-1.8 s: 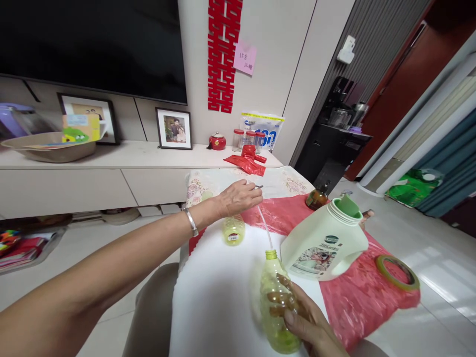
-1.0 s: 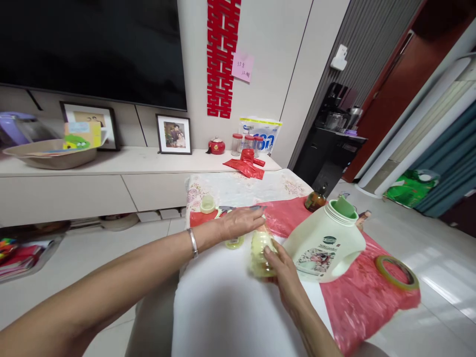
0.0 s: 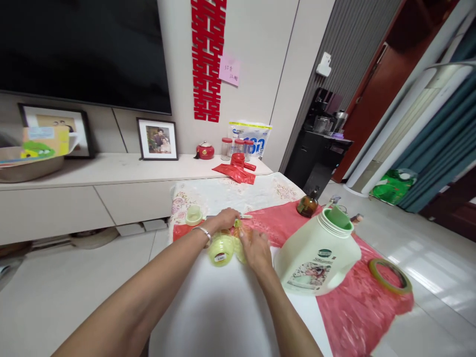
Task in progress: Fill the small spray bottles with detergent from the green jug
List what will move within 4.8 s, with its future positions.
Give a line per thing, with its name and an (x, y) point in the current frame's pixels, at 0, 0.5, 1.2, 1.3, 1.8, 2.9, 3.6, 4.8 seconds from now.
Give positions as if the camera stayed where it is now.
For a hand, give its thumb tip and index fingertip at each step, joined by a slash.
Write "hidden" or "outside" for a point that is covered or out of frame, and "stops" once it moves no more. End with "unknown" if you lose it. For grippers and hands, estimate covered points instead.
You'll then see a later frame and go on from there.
amber spray bottle: (354, 224) (354, 224) (343, 232) (347, 235) (413, 323) outside (385, 230) (370, 213)
gray spray head with peach trigger: (358, 218) (358, 218) (355, 218) (360, 220) (473, 287) (244, 212) (243, 299) hidden
left hand: (240, 226)/(239, 221) (229, 222)/(240, 219) (255, 252)/(268, 248) (259, 258)/(275, 254) (313, 285)/(334, 287) (277, 228)/(261, 216) (260, 314)/(249, 296) unknown
right hand: (241, 231)/(248, 229) (381, 279)/(379, 272) (334, 233)/(348, 226) (338, 234)/(351, 228) (427, 347)/(396, 278) outside/(346, 303) (385, 245)/(377, 205) (408, 215)/(354, 198)

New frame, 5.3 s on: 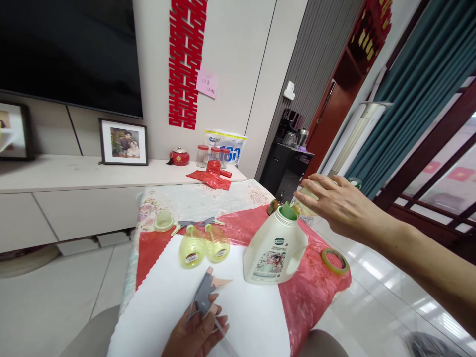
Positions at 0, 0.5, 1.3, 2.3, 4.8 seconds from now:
amber spray bottle: (306, 203) (314, 209) (265, 310) (217, 260) (231, 236)
gray spray head with peach trigger: hidden hidden (175, 245) (215, 221) (222, 216)
right hand: (321, 202)/(296, 197) (330, 213)/(305, 194) (269, 333)/(255, 280) (210, 271)/(221, 232) (299, 220)/(308, 215)

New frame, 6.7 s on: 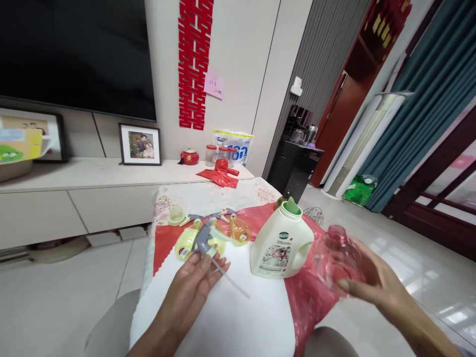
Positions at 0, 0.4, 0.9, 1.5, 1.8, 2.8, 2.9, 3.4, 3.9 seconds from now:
pink spray bottle: (338, 261) (325, 218) (321, 210) (318, 206) (315, 202) (326, 276) (317, 290) (269, 309) (233, 277)
gray spray head with green trigger: (205, 239) (212, 267) (216, 271) (217, 273) (218, 272) (211, 258) (211, 256) (202, 238) (220, 238)
left hand: (214, 253)/(212, 251) (219, 280)/(219, 273) (222, 283)/(223, 277) (222, 285)/(223, 279) (222, 285)/(224, 280) (215, 268)/(220, 261) (215, 266)/(220, 259) (205, 252)/(211, 245) (222, 244)/(228, 246)
right hand: (339, 277)/(333, 234) (323, 229)/(322, 201) (329, 220)/(318, 195) (334, 209)/(311, 189) (335, 199)/(307, 188) (322, 292)/(313, 239) (316, 306)/(305, 250) (272, 333)/(265, 278) (224, 288)/(243, 253)

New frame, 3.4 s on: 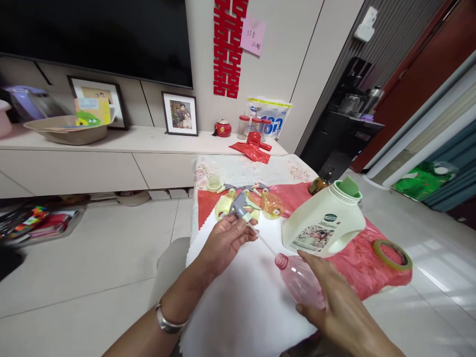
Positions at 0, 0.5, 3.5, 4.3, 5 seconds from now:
pink spray bottle: (301, 281) (267, 245) (266, 224) stops
gray spray head with green trigger: (241, 205) (256, 209) (257, 196) stops
dark green pump bottle: (318, 186) (318, 186) (417, 250) (337, 309) (419, 219)
black pump head with white tube: (327, 176) (327, 176) (451, 221) (337, 210) (260, 238)
left hand: (249, 219)/(251, 213) (261, 214)/(265, 217) (270, 266)/(282, 263) (358, 229)/(344, 204) (256, 240)/(255, 234)
right hand: (305, 301)/(300, 253) (260, 252)/(277, 226) (414, 266)/(418, 231) (357, 349)/(325, 256) (394, 233)/(409, 188)

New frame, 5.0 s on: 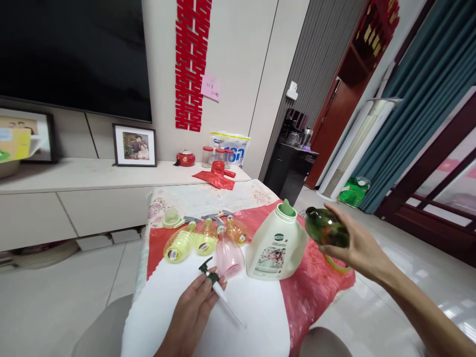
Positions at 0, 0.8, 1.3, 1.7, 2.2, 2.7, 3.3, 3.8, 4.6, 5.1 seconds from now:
dark green pump bottle: (326, 228) (313, 206) (311, 201) (310, 193) (308, 191) (333, 246) (262, 310) (227, 301) (214, 258) (210, 253)
black pump head with white tube: (210, 274) (212, 278) (212, 278) (212, 278) (211, 278) (202, 269) (188, 245) (207, 257) (220, 235) (214, 232)
left hand: (215, 277)/(215, 269) (216, 281)/(216, 274) (215, 282)/(215, 275) (215, 281)/(215, 275) (213, 283)/(214, 275) (204, 269)/(204, 265) (192, 249)/(189, 245) (207, 270)/(209, 260) (214, 248)/(218, 236) (210, 259)/(204, 234)
right hand: (321, 241)/(324, 204) (319, 211)/(299, 191) (323, 202)/(293, 194) (312, 198)/(292, 194) (307, 198)/(289, 193) (318, 262)/(311, 213) (262, 333)/(252, 272) (213, 325)/(232, 264) (214, 271)/(220, 239) (224, 304)/(223, 276)

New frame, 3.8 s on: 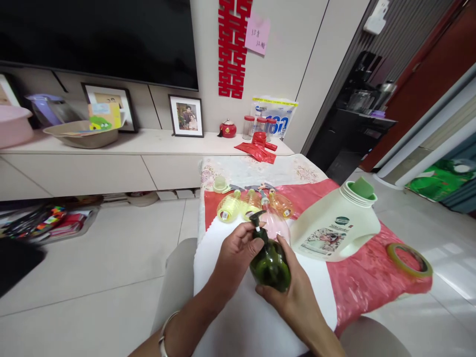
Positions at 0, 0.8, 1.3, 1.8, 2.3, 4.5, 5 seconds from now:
dark green pump bottle: (270, 264) (259, 225) (255, 220) (253, 225) stops
black pump head with white tube: (258, 224) (266, 206) (261, 202) stops
left hand: (263, 237)/(261, 228) (263, 217)/(267, 207) (259, 226)/(252, 203) (254, 268)/(254, 262) (253, 265)/(254, 292) unknown
right hand: (263, 282)/(280, 236) (261, 237)/(268, 210) (271, 267)/(271, 244) (284, 276)/(276, 283) (284, 274)/(281, 298) unknown

